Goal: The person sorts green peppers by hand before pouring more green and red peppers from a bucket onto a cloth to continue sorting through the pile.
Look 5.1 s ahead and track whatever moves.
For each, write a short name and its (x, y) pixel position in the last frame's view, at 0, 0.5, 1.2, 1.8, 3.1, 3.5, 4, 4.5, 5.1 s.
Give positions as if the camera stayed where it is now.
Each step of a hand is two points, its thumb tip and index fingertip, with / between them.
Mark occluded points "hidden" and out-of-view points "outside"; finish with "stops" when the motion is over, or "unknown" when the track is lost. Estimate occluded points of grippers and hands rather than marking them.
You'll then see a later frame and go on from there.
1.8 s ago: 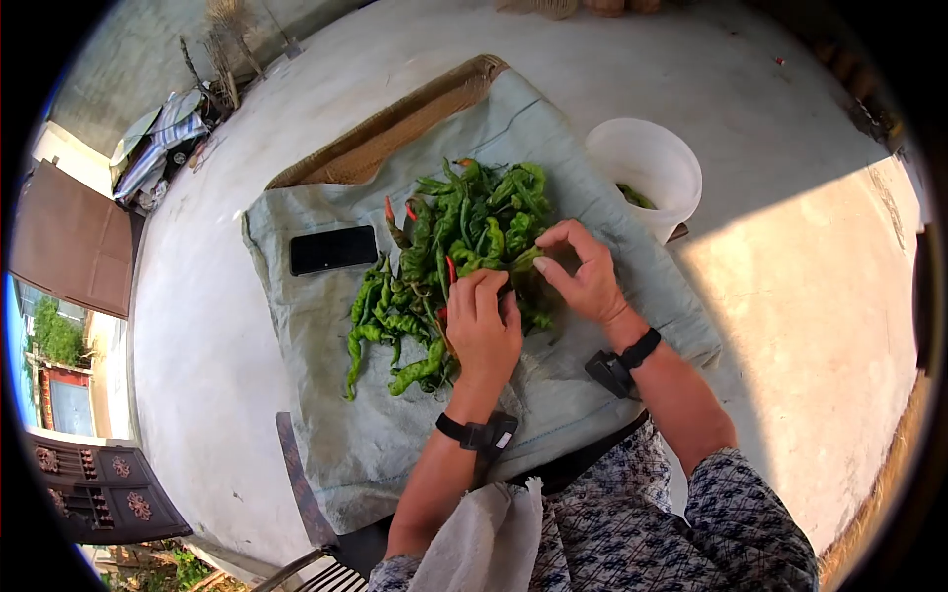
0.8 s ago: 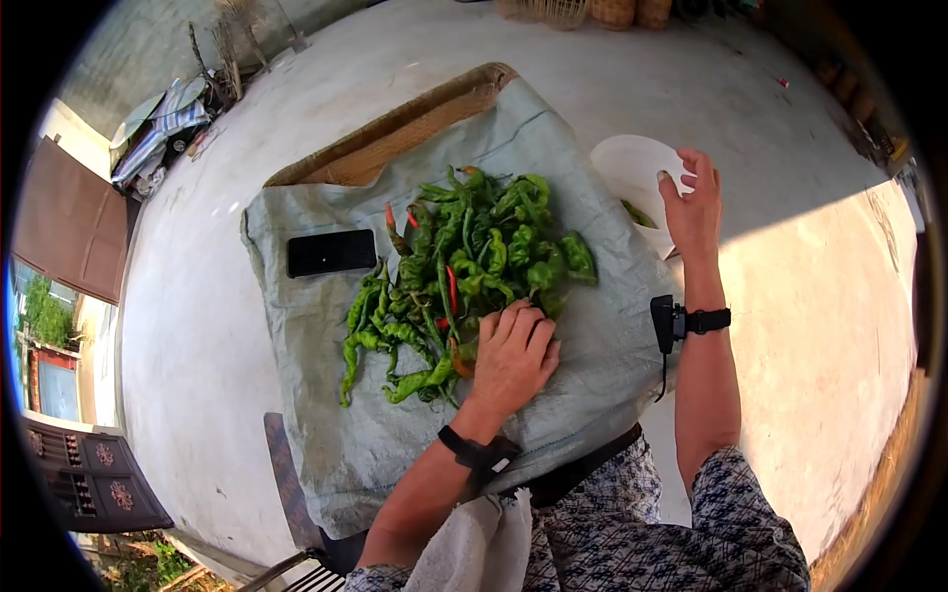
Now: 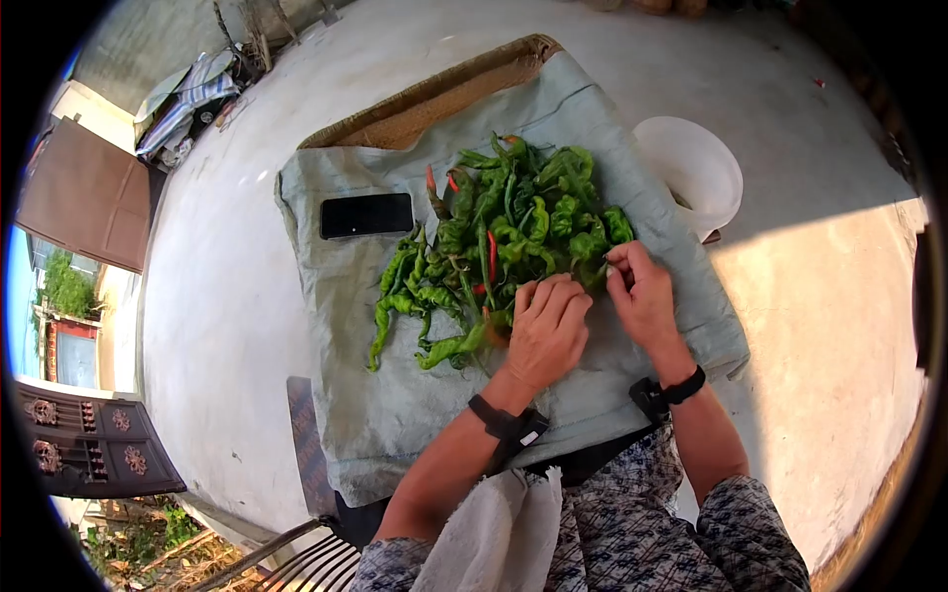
long curved green pepper: hidden hidden hidden hidden (542, 261) (570, 265) (616, 239) (603, 251) (591, 263)
left hand: (576, 319)/(586, 303) (533, 310)/(550, 290) (463, 283)/(454, 263) (451, 270)/(445, 262) (515, 266)/(512, 263) (548, 269)/(547, 267) (579, 299)/(573, 284) (597, 304)/(594, 299) (588, 307)/(587, 304)
right hand: (612, 268)/(615, 261) (595, 298)/(601, 278) (593, 292)/(604, 287) (593, 292)/(604, 286) (606, 281)/(613, 265) (601, 299)/(608, 272) (630, 266)/(628, 272) (620, 272)/(623, 275) (602, 296)/(605, 283)

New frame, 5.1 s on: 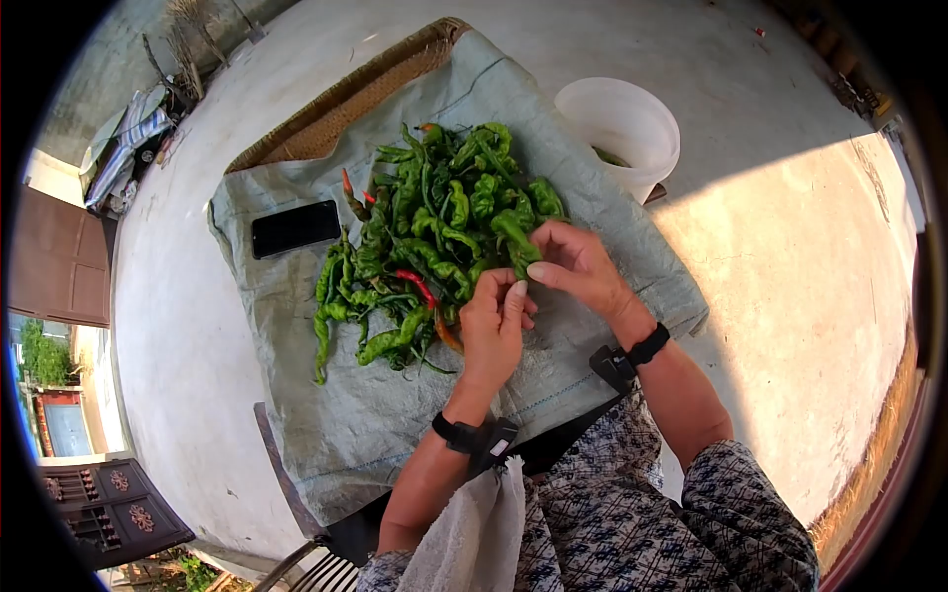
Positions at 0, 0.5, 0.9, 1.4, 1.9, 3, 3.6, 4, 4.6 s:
long curved green pepper: (515, 238) (533, 208) (541, 201) (546, 202) (570, 179) hidden hidden hidden hidden
short wrinkled green pepper: hidden hidden (509, 225) (509, 225) (509, 225) (509, 225) (523, 251) (534, 253) (544, 234)
left hand: (521, 285)/(520, 282) (512, 300)/(492, 271) (499, 331)/(501, 312) (507, 336)/(513, 319) (514, 343)/(521, 324) stops
right hand: (531, 271)/(534, 257) (543, 248)/(540, 235) (549, 241)/(545, 224) (559, 236)/(554, 222) (574, 220)/(567, 205) (606, 140)/(603, 122) (523, 260)/(535, 237) (538, 263)/(537, 235) (550, 245)/(539, 212)

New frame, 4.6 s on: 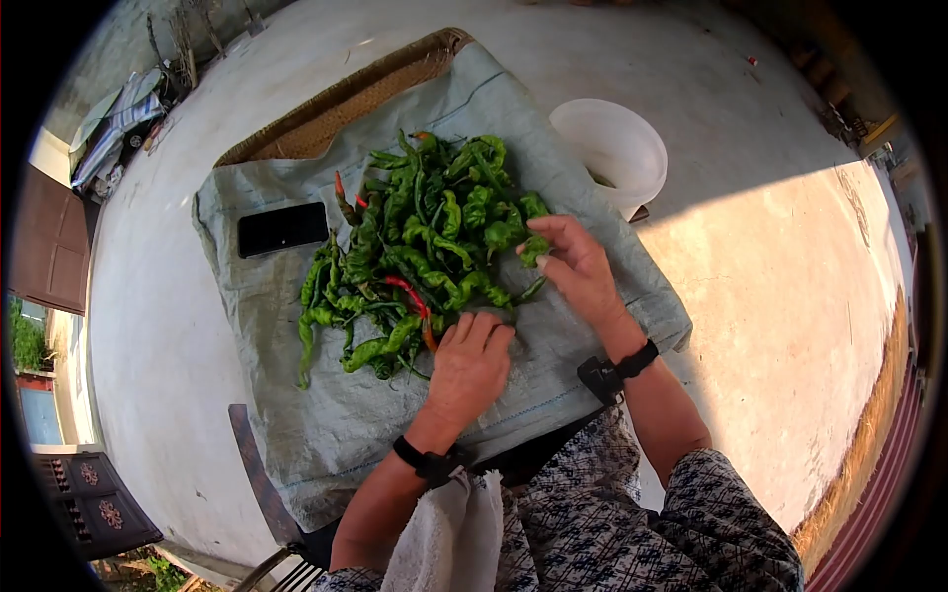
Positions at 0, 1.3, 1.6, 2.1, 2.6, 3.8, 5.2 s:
short wrinkled green pepper: (535, 250) (545, 243) (545, 240) (544, 244) (541, 248) (540, 258) (637, 125)
right hand: (540, 261)/(531, 228) (561, 236)/(540, 229) (560, 241)/(547, 225) (556, 253)/(551, 231) (549, 258)/(548, 234) (556, 238)/(554, 264) (642, 140)/(652, 128)

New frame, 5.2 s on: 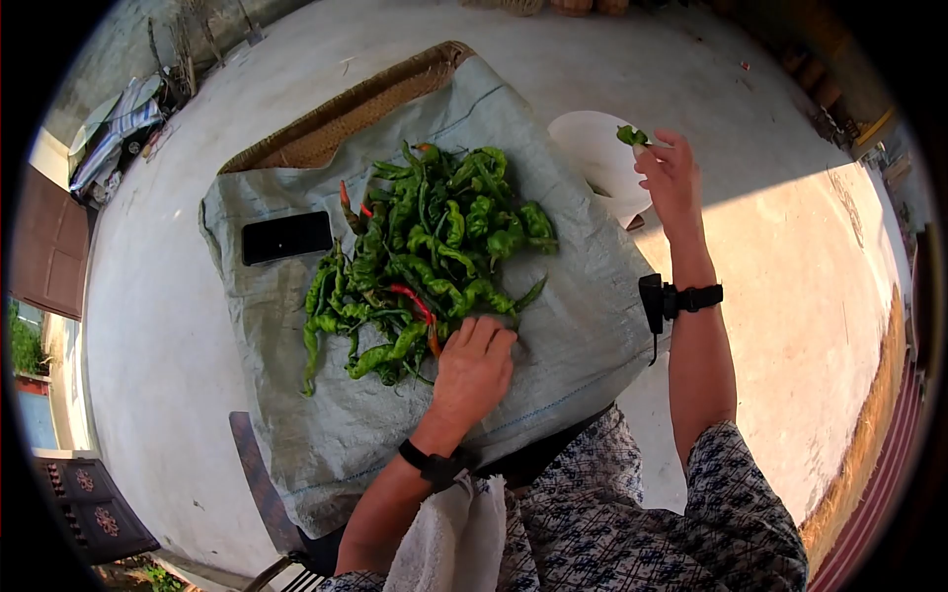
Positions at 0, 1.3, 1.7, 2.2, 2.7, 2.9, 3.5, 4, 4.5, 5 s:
orange chili pepper: (434, 340) (434, 340) (434, 340) (434, 340) (434, 340) (440, 354) (435, 294) (478, 286) (485, 302) (487, 304)
left hand: (504, 350)/(510, 339) (506, 362)/(514, 353) (510, 368)/(515, 355) (512, 382)/(522, 369) (514, 389)/(525, 372) (514, 391)/(525, 373) (514, 383)/(526, 369) (495, 354)/(497, 341) (488, 338)/(482, 338) (481, 329)/(473, 341)
right hand: (637, 151)/(647, 139) (516, 285)/(515, 275) (496, 302)/(503, 283) (496, 277)/(510, 255) (461, 323)/(446, 309) (453, 348)/(437, 341) (460, 293)/(466, 277) (484, 282)/(478, 274) (491, 300)/(479, 291) (493, 309)/(491, 293)

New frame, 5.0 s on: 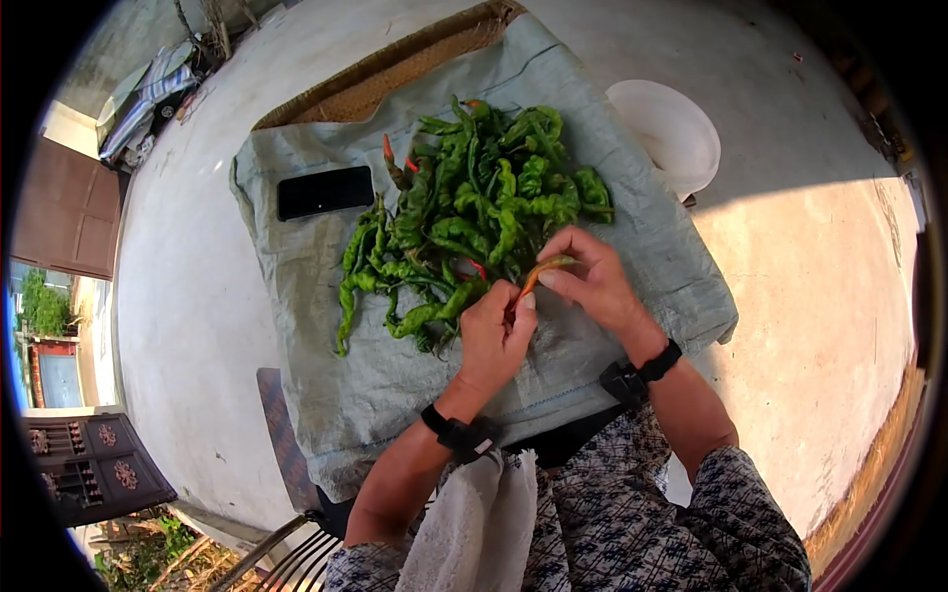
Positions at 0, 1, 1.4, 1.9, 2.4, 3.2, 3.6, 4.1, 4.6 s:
orange chili pepper: (538, 272) (526, 276) (525, 275) (526, 273) (525, 275) (543, 242) (543, 257) (545, 258) (530, 273)
left hand: (528, 298)/(518, 310) (504, 286)/(508, 284) (494, 287)/(507, 292) (503, 288)/(514, 299) (522, 309)/(516, 297) (536, 305)/(523, 305) stops
right hand: (544, 278)/(542, 261) (549, 274)/(549, 261) (553, 266)/(548, 257) (555, 266)/(552, 254) (556, 260)/(551, 254) (578, 235)/(575, 247) (579, 234)/(576, 249) (583, 234)/(578, 248) (571, 251)/(569, 243)

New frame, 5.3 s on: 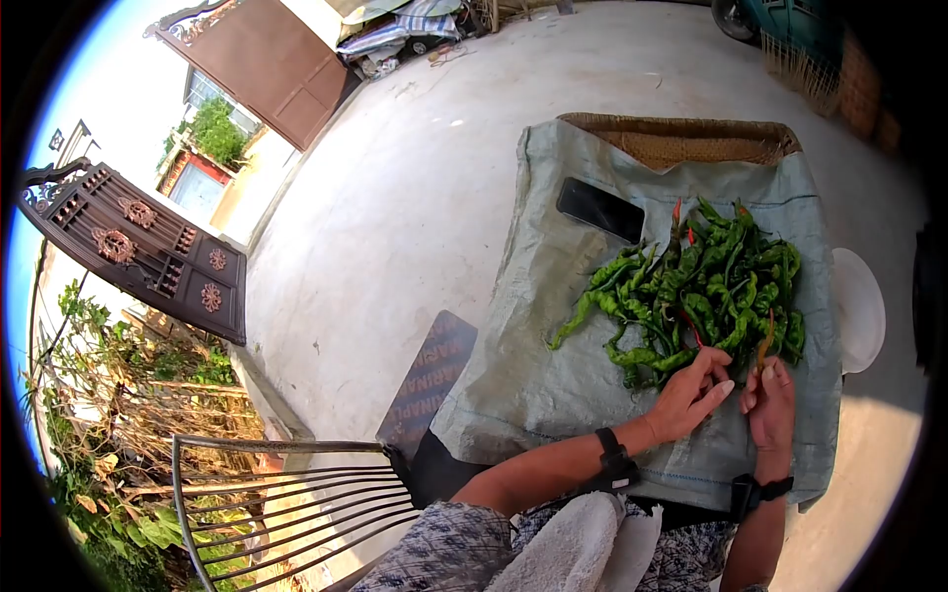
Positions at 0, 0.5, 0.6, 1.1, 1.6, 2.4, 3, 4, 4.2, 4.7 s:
orange chili pepper: (766, 343) (742, 361) (748, 352) (732, 397) (743, 363) (719, 374) (732, 369) (715, 376) (714, 378) (723, 379)
left hand: (727, 384)/(726, 361) (728, 388)/(725, 370) (729, 388)/(726, 371) (727, 391)/(726, 371) (727, 387)/(737, 360) (730, 396)/(724, 386) (725, 381)/(733, 375) (726, 382)/(723, 371) (725, 381)/(722, 370) (728, 385)/(724, 379)
right hand: (766, 367)/(762, 368) (761, 371)/(760, 371) (760, 369)/(757, 371) (746, 379)/(752, 375) (736, 388)/(739, 386) (733, 393)/(733, 380) (734, 393)/(736, 382) stops

